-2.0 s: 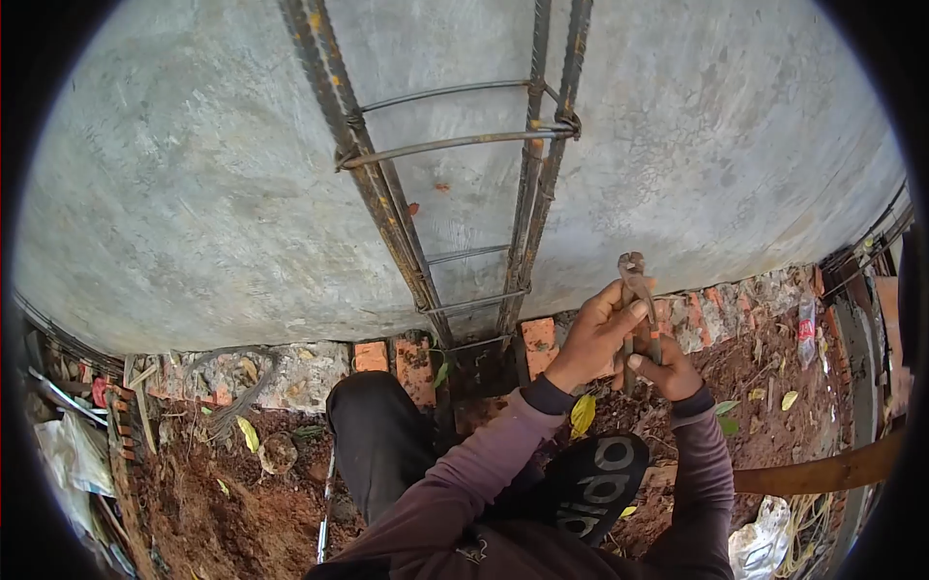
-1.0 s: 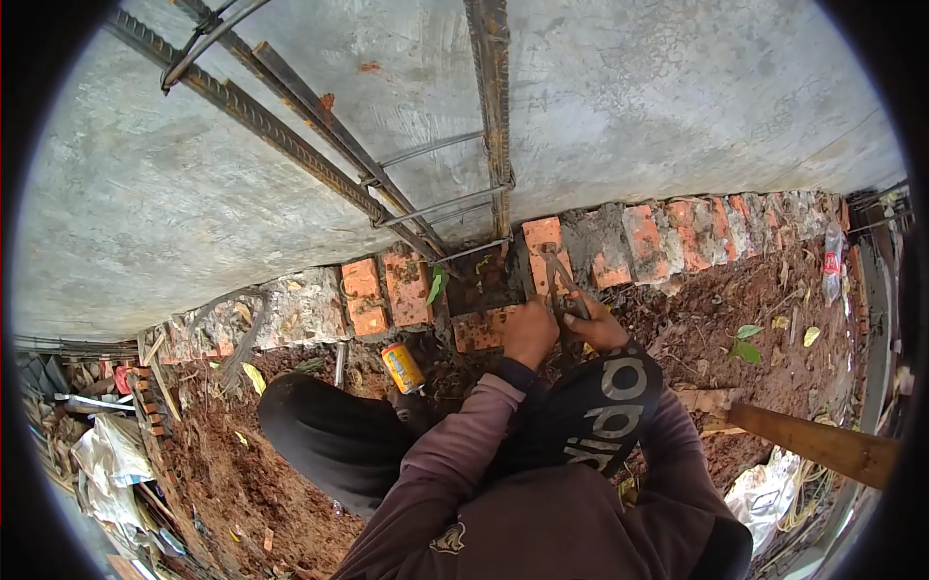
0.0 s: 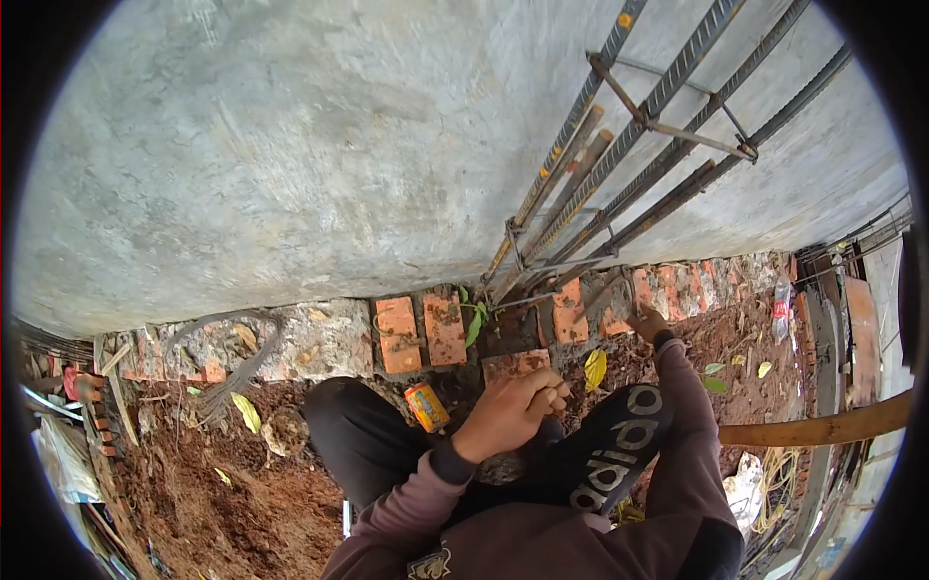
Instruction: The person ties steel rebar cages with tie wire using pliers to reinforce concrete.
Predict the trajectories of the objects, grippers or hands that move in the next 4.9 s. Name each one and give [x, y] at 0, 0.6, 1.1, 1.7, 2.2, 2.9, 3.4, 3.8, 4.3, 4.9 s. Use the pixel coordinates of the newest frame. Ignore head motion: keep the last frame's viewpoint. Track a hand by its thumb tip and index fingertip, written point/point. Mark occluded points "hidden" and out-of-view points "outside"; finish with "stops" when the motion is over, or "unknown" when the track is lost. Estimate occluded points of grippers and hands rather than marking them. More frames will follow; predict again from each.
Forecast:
short piece of thin tie wire: hidden [491, 314] [475, 261] [555, 122] [565, 122] [405, 214] [417, 201] [420, 202] [395, 225] hidden
left hand: [551, 393]/[559, 389] [465, 347]/[479, 333] [480, 229]/[490, 219] [527, 131]/[534, 114] [550, 120]/[559, 107] [525, 124]/[545, 106] [538, 128]/[561, 96] [537, 126]/[559, 103] [538, 133]/[552, 113] [555, 128]/[552, 134]
right hand: [634, 308]/[635, 301] [487, 310]/[478, 283] [458, 297]/[450, 274] [620, 157]/[609, 129] [602, 141]/[589, 119] [613, 156]/[606, 142] [613, 147]/[611, 136] [594, 136]/[611, 121] [549, 144]/[608, 138] [581, 142]/[576, 125]

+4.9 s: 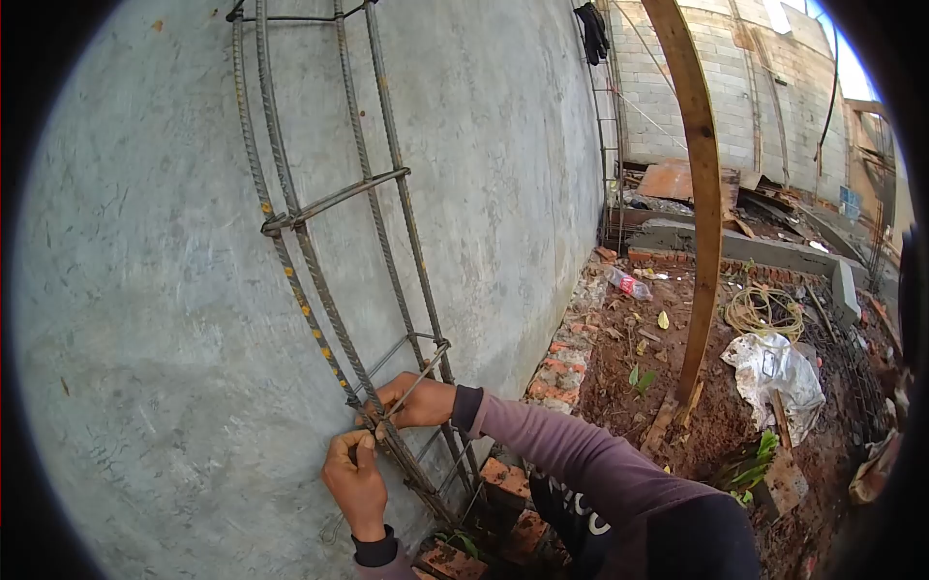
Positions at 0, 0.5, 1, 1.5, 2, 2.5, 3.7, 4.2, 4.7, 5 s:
rusty steel pliers: [522, 438] [522, 438] [522, 438] [522, 438] [522, 438] [522, 438] [527, 434] [563, 444] [372, 492] [368, 492]
short piece of thin tie wire: hidden hidden [374, 437] [371, 437] [371, 438] [369, 443] [306, 494] [293, 508] [288, 516] [354, 450]
left hand: [366, 437]/[368, 439] [355, 431]/[346, 419] [362, 438]/[345, 420] [372, 442]/[370, 433] [374, 441]/[369, 432] [373, 440]/[367, 436] [359, 453]/[361, 436] [348, 460]/[353, 445] [339, 468]/[352, 449] [339, 463]/[348, 449]
right hand: [382, 427]/[373, 422] [379, 434]/[383, 425] [376, 433]/[374, 423] [375, 436]/[381, 421] [378, 433]/[371, 425] [382, 427]/[369, 428] [531, 464]/[541, 435] [562, 485]/[549, 483] [379, 552]/[352, 510] [372, 561]/[345, 502]

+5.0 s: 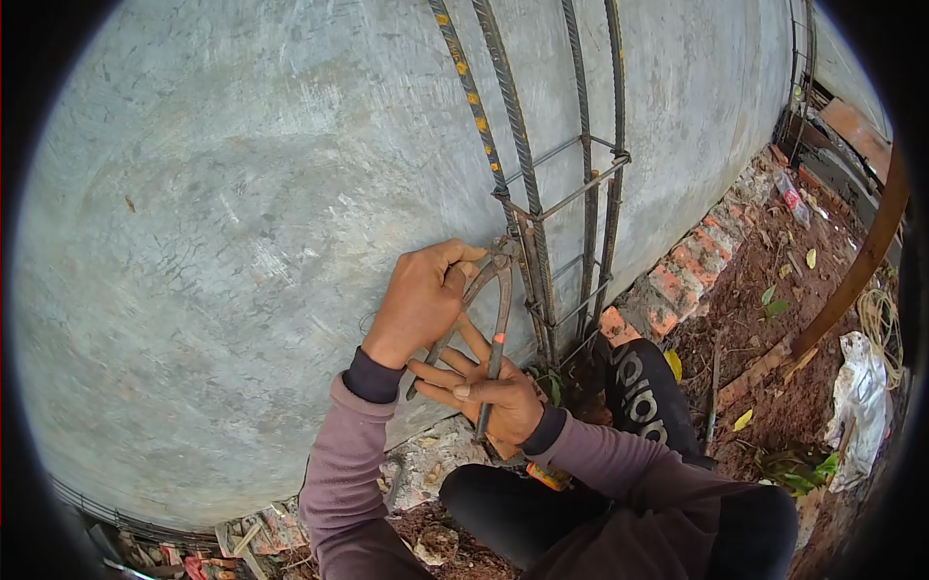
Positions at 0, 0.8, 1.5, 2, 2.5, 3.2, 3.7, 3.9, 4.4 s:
rusty steel pliers: [485, 309] [484, 305] [499, 310] [495, 316] [491, 313] [501, 297] [485, 294] [490, 287] [493, 293]
short piece of thin tie wire: [485, 255] [501, 238] [513, 244] [513, 240] [512, 241] hidden hidden hidden hidden
left hand: [462, 267]/[477, 252] [451, 278]/[496, 230] [473, 311]/[493, 241] [464, 301]/[496, 239] [464, 300]/[487, 249] [527, 304]/[509, 305] [496, 301]/[485, 291] [487, 305]/[468, 287] [500, 301]/[497, 295]
right hand: [460, 394]/[454, 315] [464, 378]/[464, 303] [472, 367]/[479, 305] [470, 373]/[478, 315] [452, 356]/[458, 315] [472, 351]/[464, 351] [427, 373]/[429, 349] [399, 389]/[398, 365] [457, 402]/[429, 371]

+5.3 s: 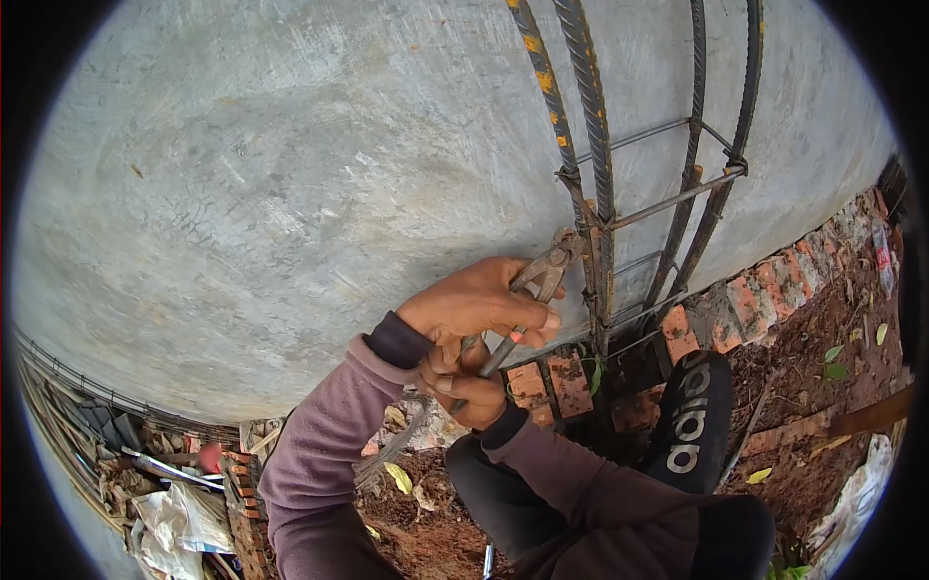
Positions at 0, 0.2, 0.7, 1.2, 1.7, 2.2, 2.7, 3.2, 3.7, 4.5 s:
rusty steel pliers: [523, 297] [532, 288] [533, 269] [525, 283] [520, 293] [536, 267] [531, 266] [546, 283] [530, 331] [516, 397]
left hand: [560, 319]/[552, 303] [551, 316]/[541, 290] [536, 285]/[530, 267] [535, 313]/[518, 296] [566, 308]/[551, 316] [534, 282]/[507, 273] [534, 289]/[525, 271] [560, 306]/[536, 290] [548, 296]/[513, 277] [478, 395]/[483, 395]
right hand: [443, 387]/[454, 362] [457, 369]/[451, 349] [436, 348]/[444, 323] [414, 378]/[403, 352] [439, 376]/[435, 375] [409, 349]/[410, 331] [432, 368]/[421, 323] [497, 396]/[442, 358] [495, 409]/[470, 396] [519, 412]/[527, 399]

